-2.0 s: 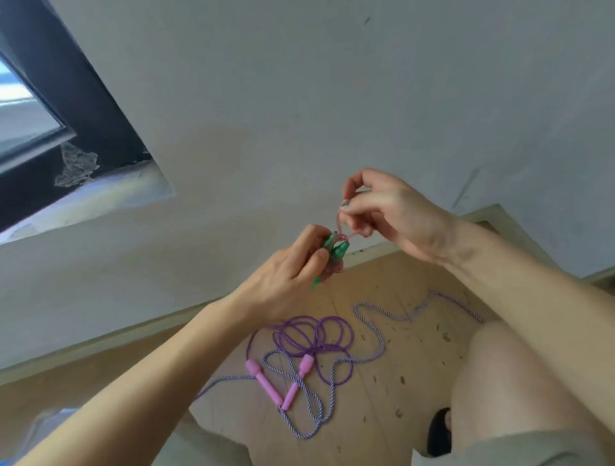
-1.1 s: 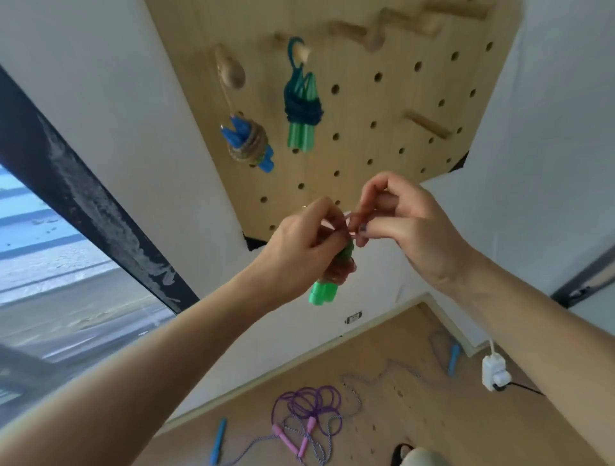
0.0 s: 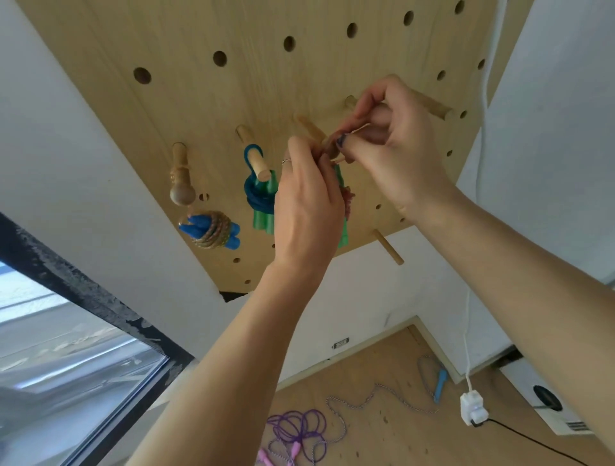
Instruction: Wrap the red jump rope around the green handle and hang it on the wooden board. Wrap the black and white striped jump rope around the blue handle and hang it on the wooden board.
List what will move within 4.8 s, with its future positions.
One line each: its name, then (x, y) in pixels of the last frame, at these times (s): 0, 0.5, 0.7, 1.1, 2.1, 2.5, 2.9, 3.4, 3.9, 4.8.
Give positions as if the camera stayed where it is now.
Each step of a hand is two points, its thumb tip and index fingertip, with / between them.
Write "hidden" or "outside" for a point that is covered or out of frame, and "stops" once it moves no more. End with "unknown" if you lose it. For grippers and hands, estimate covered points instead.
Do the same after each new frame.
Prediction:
red jump rope with green handles: (345, 202) (342, 192) (333, 190) (331, 197) (327, 190) (313, 179) hidden hidden hidden hidden
striped jump rope with blue handles: (341, 436) (341, 436) (341, 436) (341, 436) (341, 436) (341, 436) (341, 436) (341, 436) (306, 448) (298, 448)
left hand: (319, 152)/(319, 161) (319, 162)/(325, 154) (314, 156)/(323, 155) (309, 153)/(317, 144) (325, 174)/(310, 133) (296, 316)/(309, 292) (274, 408)/(281, 398) (285, 441)/(287, 435) (295, 455)/(297, 441) (305, 438)/(298, 440)
right hand: (345, 140)/(360, 118) (344, 137)/(334, 129) (347, 133)/(336, 132) (350, 138)/(324, 132) (327, 154)/(332, 115) (336, 283)/(337, 268) (308, 391)/(307, 384) (301, 451)/(302, 452) outside/(311, 461) (306, 432)/(307, 433)

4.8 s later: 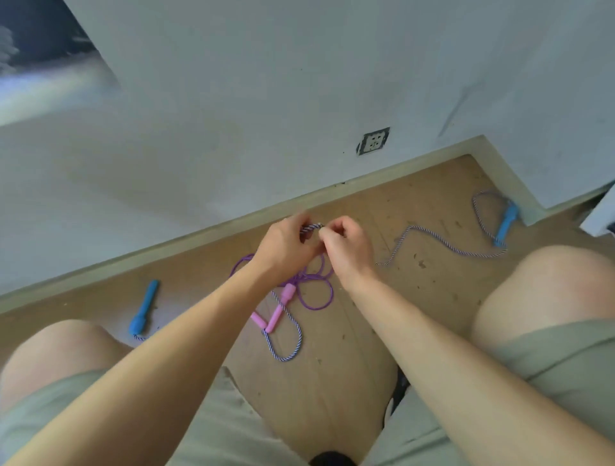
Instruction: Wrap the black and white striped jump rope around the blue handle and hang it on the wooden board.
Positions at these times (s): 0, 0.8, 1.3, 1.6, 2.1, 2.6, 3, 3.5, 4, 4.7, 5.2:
striped jump rope with blue handles: (313, 229) (316, 219) (303, 202) (292, 199) (291, 207) (304, 209) (317, 230) (317, 218) (322, 208) (328, 222) (311, 232)
left hand: (320, 241)/(306, 240) (264, 230)/(277, 221) (295, 206)/(289, 209) (224, 223)/(215, 209) (225, 168)/(218, 183) (282, 189)/(264, 201) (304, 213)/(301, 203) (271, 186)/(275, 182) (219, 162)/(212, 174) (270, 161)/(250, 187) (340, 252)/(317, 211)
right hand: (321, 232)/(323, 232) (344, 231)/(355, 225) (316, 222)/(306, 206) (336, 212)/(332, 202) (333, 211)/(336, 201) (326, 205)/(318, 199) (319, 220)/(311, 209) (318, 220)/(313, 210) (326, 209)/(333, 201) (300, 204)/(306, 205) (322, 173)/(326, 172)

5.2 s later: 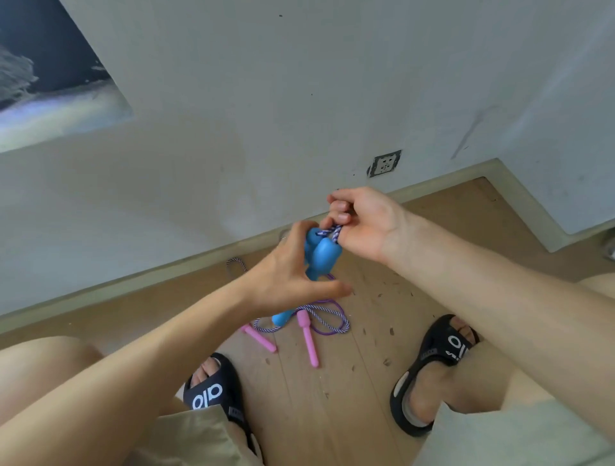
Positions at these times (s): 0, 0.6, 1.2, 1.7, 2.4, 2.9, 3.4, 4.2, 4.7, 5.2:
striped jump rope with blue handles: (319, 258) (309, 242) (298, 219) (301, 218) (295, 222) (293, 203) (299, 234) (318, 287) (324, 280) (292, 213)
left hand: (348, 282)/(325, 238) (288, 256)/(284, 243) (288, 234)/(275, 225) (288, 240)/(269, 226) (272, 236)/(252, 233) (292, 239)/(278, 246) (271, 247)/(265, 248) (281, 275)/(280, 269) (276, 290)/(276, 273) (269, 230)/(257, 239)
right hand: (331, 198)/(335, 197) (337, 192)/(341, 168) (311, 179)/(329, 210) (320, 175)/(333, 210) (313, 183)/(328, 219) (338, 160)/(327, 187) (318, 256)/(326, 266) (298, 269)/(322, 277) (293, 219)/(319, 251) (307, 241)/(304, 262)

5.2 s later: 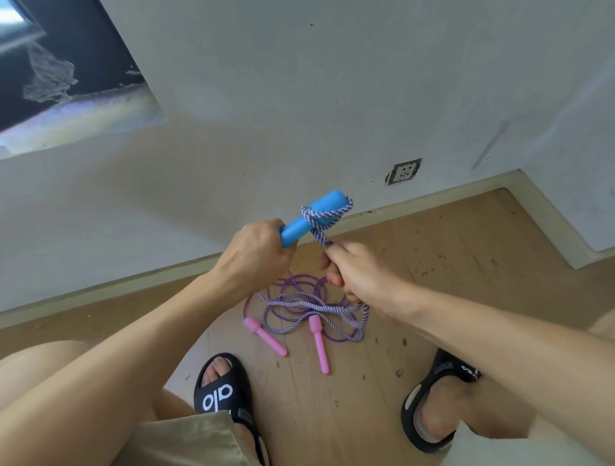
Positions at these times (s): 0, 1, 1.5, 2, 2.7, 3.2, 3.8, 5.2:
striped jump rope with blue handles: (312, 218) (362, 302) (306, 223) (303, 237) (373, 320) (340, 255) (304, 253) (296, 222)
left hand: (289, 234)/(277, 242) (311, 306)/(311, 292) (285, 238)/(274, 244) (268, 243)/(265, 242) (319, 314)/(324, 303) (311, 264)/(299, 258) (270, 254)/(271, 252) (291, 251)/(278, 239)
right hand: (327, 247)/(324, 268) (320, 226)/(361, 246) (320, 256)/(331, 275) (314, 243)/(323, 273) (316, 226)/(361, 240) (331, 278)/(339, 295) (306, 271)/(328, 297) (320, 251)/(329, 281)

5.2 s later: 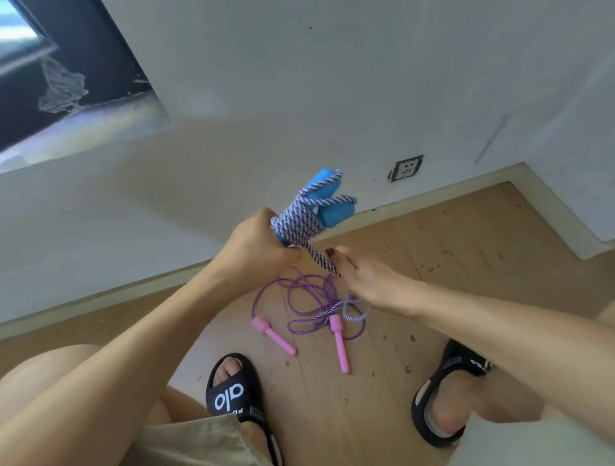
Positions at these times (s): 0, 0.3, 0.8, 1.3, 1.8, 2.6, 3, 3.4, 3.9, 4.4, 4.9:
striped jump rope with blue handles: (302, 219) (291, 220) (309, 250) (358, 299) (257, 209) (345, 273) (292, 225) (322, 260) (338, 294) (323, 239) (288, 223)
purple jump rope with pink handles: (310, 312) (310, 312) (310, 312) (310, 312) (310, 312) (310, 312) (310, 312) (310, 312) (310, 312) (310, 312) (345, 323)
left hand: (298, 248)/(284, 237) (285, 251)/(290, 231) (293, 262)/(289, 257) (329, 294)/(335, 278) (259, 243)/(255, 240) (328, 280)/(334, 270) (283, 249)/(280, 247) (293, 265)/(296, 258) (310, 289)/(314, 285) (321, 275)/(312, 267) (288, 257)/(283, 254)
right hand: (326, 247)/(336, 276) (330, 261)/(339, 283) (318, 250)/(363, 253) (316, 224)/(358, 233) (325, 249)/(350, 280) (334, 232)/(366, 248) (320, 231)/(342, 276) (323, 227)/(361, 254) (322, 229)/(368, 239) (346, 239)/(355, 254) (323, 264)/(336, 284)

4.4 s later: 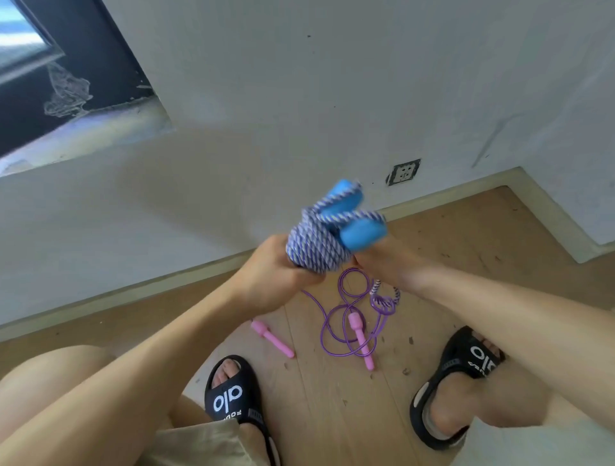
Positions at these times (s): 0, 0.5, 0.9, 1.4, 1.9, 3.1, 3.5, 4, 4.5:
striped jump rope with blue handles: (321, 240) (286, 225) (297, 214) (263, 198) (294, 212) (331, 264) (329, 261) (312, 249) (313, 246)
purple jump rope with pink handles: (338, 322) (341, 322) (346, 330) (343, 326) (354, 325) stops
left hand: (319, 276)/(309, 267) (286, 258)/(281, 255) (320, 244)/(316, 244) (276, 233)/(273, 225) (310, 246)/(300, 242) (349, 289)/(320, 269) (336, 279)/(327, 252) (326, 243)/(306, 245) (323, 247)/(304, 241)
right hand: (344, 240)/(352, 255) (320, 265)/(333, 285) (318, 285)/(330, 305) (346, 282)/(352, 286) (317, 277)/(318, 291) (331, 231)/(347, 243) (324, 233)/(333, 243) (341, 225)/(349, 241) (342, 237)/(353, 249)

